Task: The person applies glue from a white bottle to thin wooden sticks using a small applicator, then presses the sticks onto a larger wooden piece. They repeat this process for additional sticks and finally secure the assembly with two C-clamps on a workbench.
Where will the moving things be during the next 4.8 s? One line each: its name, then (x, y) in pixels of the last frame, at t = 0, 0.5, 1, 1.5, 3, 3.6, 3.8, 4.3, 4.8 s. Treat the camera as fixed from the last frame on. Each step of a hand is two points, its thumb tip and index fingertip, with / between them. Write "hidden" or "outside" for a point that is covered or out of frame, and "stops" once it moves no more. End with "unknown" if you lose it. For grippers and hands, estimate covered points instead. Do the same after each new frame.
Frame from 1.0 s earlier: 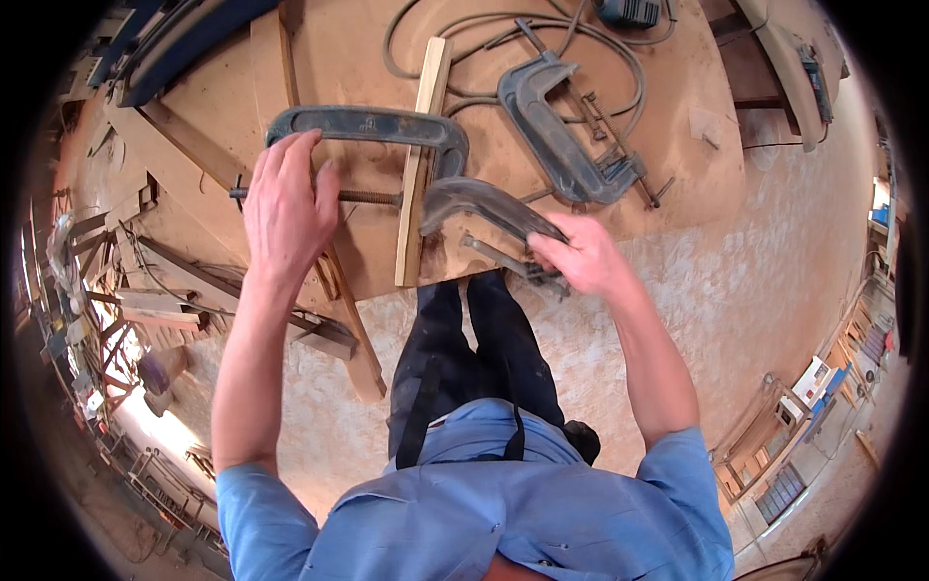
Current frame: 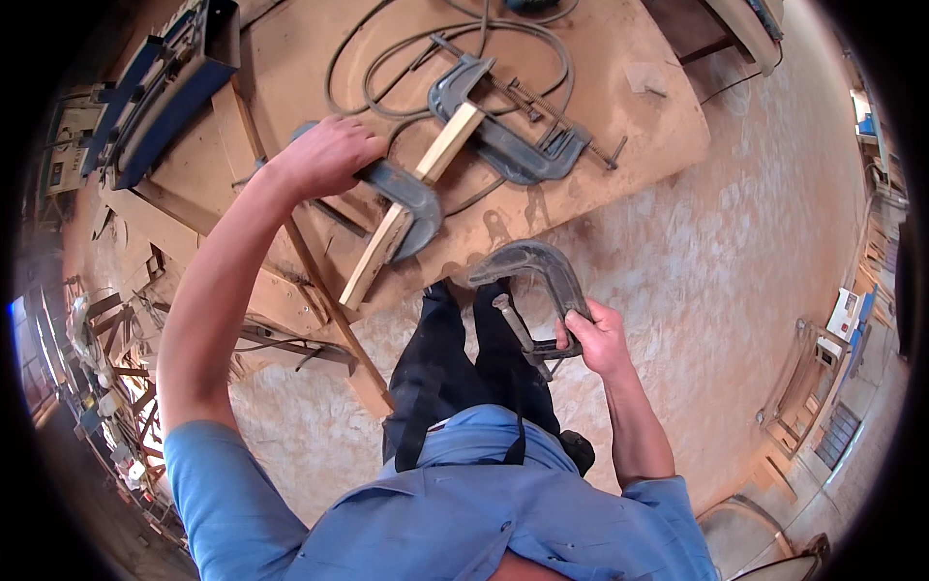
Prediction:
dark metal C-clamp: (549, 266) (473, 242) (432, 239) (448, 239) (467, 244) stops
large blue-grey C-clamp: (385, 177) (431, 155) (413, 140) stops
glued wooden stick assembly: (411, 200) (438, 191) stops
left hand: (357, 169)/(364, 158) (394, 148)/(421, 111) (391, 247)/(384, 207) (417, 233)/(417, 216) (413, 229)/(417, 211) (412, 234)/(415, 214) (410, 235)/(413, 213) (412, 230)/(418, 211) (414, 234)/(420, 213)
right hand: (567, 314)/(560, 324) (493, 290)/(489, 294) (452, 265)/(463, 269) (472, 259)/(477, 246) (536, 324)/(541, 300) (537, 312)/(525, 306) (543, 315)/(547, 295) (530, 327)/(537, 303) (539, 314)/(559, 289)

